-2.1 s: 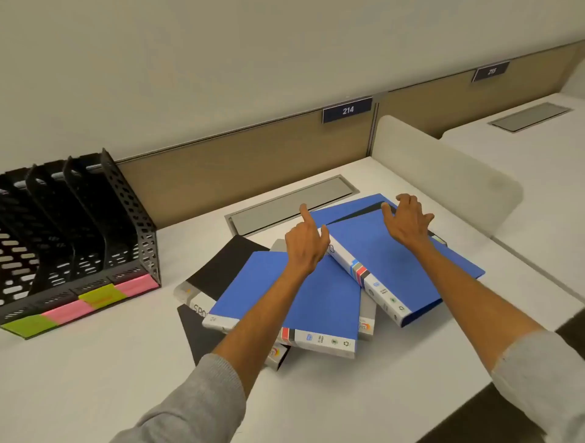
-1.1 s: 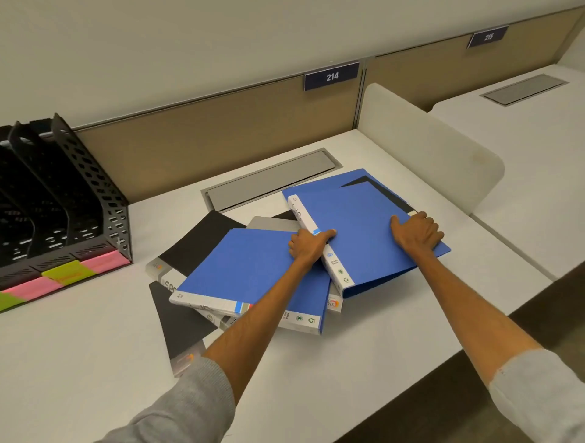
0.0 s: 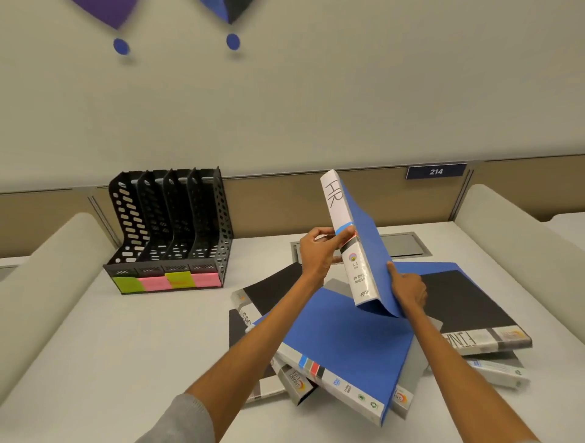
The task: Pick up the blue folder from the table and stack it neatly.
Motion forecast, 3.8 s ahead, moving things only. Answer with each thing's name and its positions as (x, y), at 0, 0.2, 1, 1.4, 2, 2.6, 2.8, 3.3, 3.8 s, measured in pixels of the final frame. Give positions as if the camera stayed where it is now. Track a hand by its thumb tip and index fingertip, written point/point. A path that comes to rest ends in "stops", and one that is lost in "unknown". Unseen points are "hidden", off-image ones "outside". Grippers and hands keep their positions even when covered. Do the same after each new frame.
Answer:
blue HR folder: (364, 248) (344, 251) (207, 308) (117, 343) (66, 383) stops
blue HR folder: (343, 347) (343, 347) (343, 347) (343, 347) (343, 347) (343, 347) (343, 347) (343, 347) (310, 334)
left hand: (350, 230)/(337, 234) (323, 230)/(316, 238) (143, 315)/(159, 319) (45, 368)/(49, 363) outside (9, 400)/(21, 392) (46, 379)/(56, 382) (184, 333)/(186, 338) (274, 313)/(267, 336)
right hand: (390, 262)/(394, 289) (375, 260)/(381, 284) (248, 291)/(253, 306) (167, 325)/(170, 340) (92, 390)/(126, 383) (90, 397)/(112, 380) (115, 382)/(134, 367) (223, 319)/(235, 314) (327, 297)/(339, 298)

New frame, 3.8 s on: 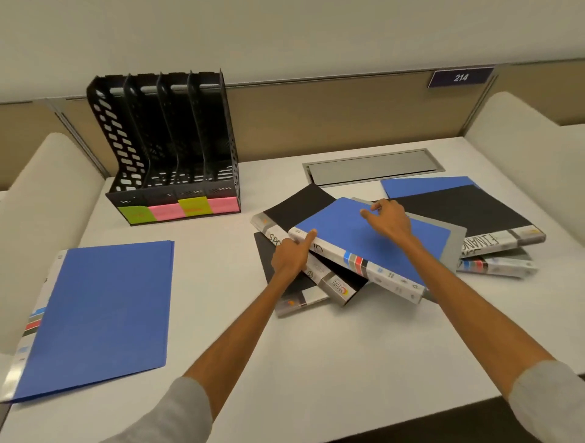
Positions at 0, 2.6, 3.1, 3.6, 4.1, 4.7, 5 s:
blue HR folder: (370, 242) hidden (318, 188) (216, 225) (126, 279) (109, 304) (106, 305)

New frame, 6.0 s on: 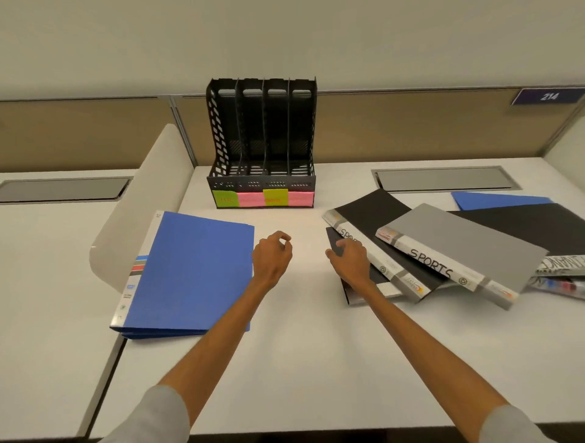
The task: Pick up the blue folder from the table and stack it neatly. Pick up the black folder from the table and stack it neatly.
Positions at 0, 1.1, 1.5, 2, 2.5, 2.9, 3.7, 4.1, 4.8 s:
black SPORTS folder: (377, 233) (377, 233) (382, 229) (383, 232) (386, 232) (397, 215) (403, 161) (440, 151) (362, 186)
gray SPORTS folder: (462, 248) (462, 248) (463, 243) (464, 241) (466, 246) (474, 245) (475, 215) stops
left hand: (286, 243)/(289, 241) (398, 238)/(357, 237) (397, 237)/(369, 222) (398, 239)/(366, 235) (391, 231)/(371, 228) (400, 194)/(394, 191) (443, 131)/(423, 117) (487, 122)/(456, 106) (351, 165)/(343, 158)
right hand: (328, 250)/(337, 245) (429, 243)/(436, 233) (427, 234)/(436, 228) (416, 221)/(424, 218) (408, 201)/(415, 200) (410, 191)/(411, 196) (415, 155)/(402, 171) (448, 148)/(424, 167) (387, 178)/(389, 188)

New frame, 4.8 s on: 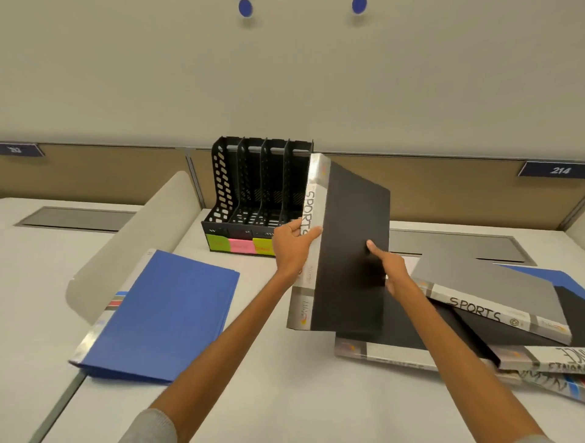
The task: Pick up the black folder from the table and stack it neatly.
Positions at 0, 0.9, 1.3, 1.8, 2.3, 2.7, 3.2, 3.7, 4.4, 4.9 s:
black SPORTS folder: (343, 247) (245, 327) (245, 330) (244, 335) stops
gray SPORTS folder: (489, 294) (489, 294) (489, 294) (489, 294) (489, 294) (489, 294) (489, 294) (470, 285) (453, 263) (384, 213)
left hand: (319, 228)/(315, 220) (211, 307)/(209, 299) (214, 314)/(207, 302) (215, 317)/(207, 301) (261, 319)/(260, 303) (346, 336)/(336, 339) (378, 317)/(352, 302) (447, 298)/(409, 282) (462, 252)/(423, 232) (454, 249)/(417, 223)
right hand: (366, 241)/(373, 251) (273, 320)/(295, 316) (270, 326)/(298, 321) (269, 329)/(291, 316) (308, 319)/(319, 312) (378, 326)/(385, 318) (467, 299)/(468, 292) (538, 309)/(566, 311) (515, 288)/(531, 302) (437, 242)/(438, 259)

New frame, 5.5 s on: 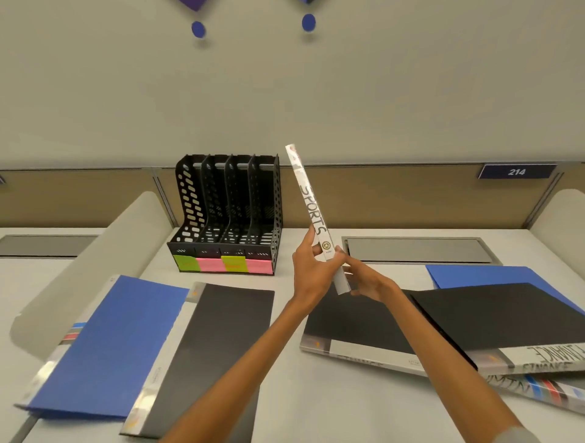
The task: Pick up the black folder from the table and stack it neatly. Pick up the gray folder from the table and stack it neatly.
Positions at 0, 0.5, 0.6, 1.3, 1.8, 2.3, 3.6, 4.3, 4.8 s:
gray SPORTS folder: (317, 219) (273, 260) (266, 271) (223, 343) (216, 351) (201, 349) stops
black FINANCE folder: (375, 329) (375, 329) (375, 329) (375, 329) (375, 329) (375, 329) (379, 285) (420, 242) (430, 229)
left hand: (344, 247)/(320, 219) (252, 284)/(241, 262) (231, 294)/(225, 275) (169, 344)/(159, 337) (160, 354)/(153, 339) (251, 352)/(246, 335) (419, 315)/(372, 283) (434, 259)/(408, 222) (464, 243)/(438, 212)
right hand: (335, 250)/(332, 259) (292, 290)/(293, 290) (280, 302)/(285, 296) (228, 370)/(258, 351) (221, 380)/(257, 348) (301, 357)/(307, 345) (417, 301)/(399, 303) (430, 251)/(429, 243) (420, 242)/(404, 246)

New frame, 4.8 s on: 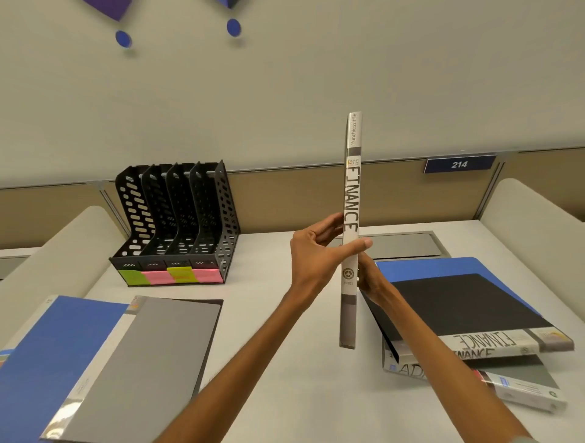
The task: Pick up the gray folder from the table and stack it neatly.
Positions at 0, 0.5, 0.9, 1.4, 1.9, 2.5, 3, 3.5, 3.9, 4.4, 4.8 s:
black FINANCE folder: (351, 228) (340, 247) (294, 307) (238, 353) (226, 365) stops
black FINANCE folder: (471, 312) (471, 312) (471, 312) (471, 312) (471, 312) (471, 312) (471, 312) (471, 312) (447, 316) (447, 285) (373, 228)
left hand: (363, 241)/(343, 212) (349, 253)/(331, 229) (264, 291)/(257, 279) (192, 342)/(195, 330) (183, 373)/(174, 351) (185, 372)/(176, 349) (264, 356)/(265, 335) (376, 337)/(371, 309) (389, 344)/(398, 325) (379, 274)/(376, 259) (427, 268)/(398, 248)
right hand: (347, 241)/(338, 246) (339, 260)/(336, 272) (319, 313)/(328, 326) (277, 355)/(281, 370) (235, 385)/(277, 354) (243, 386)/(269, 361) (324, 347)/(340, 342) (481, 335)/(486, 326) (517, 367)/(504, 328) (494, 304)/(492, 288) (414, 272)/(424, 265)

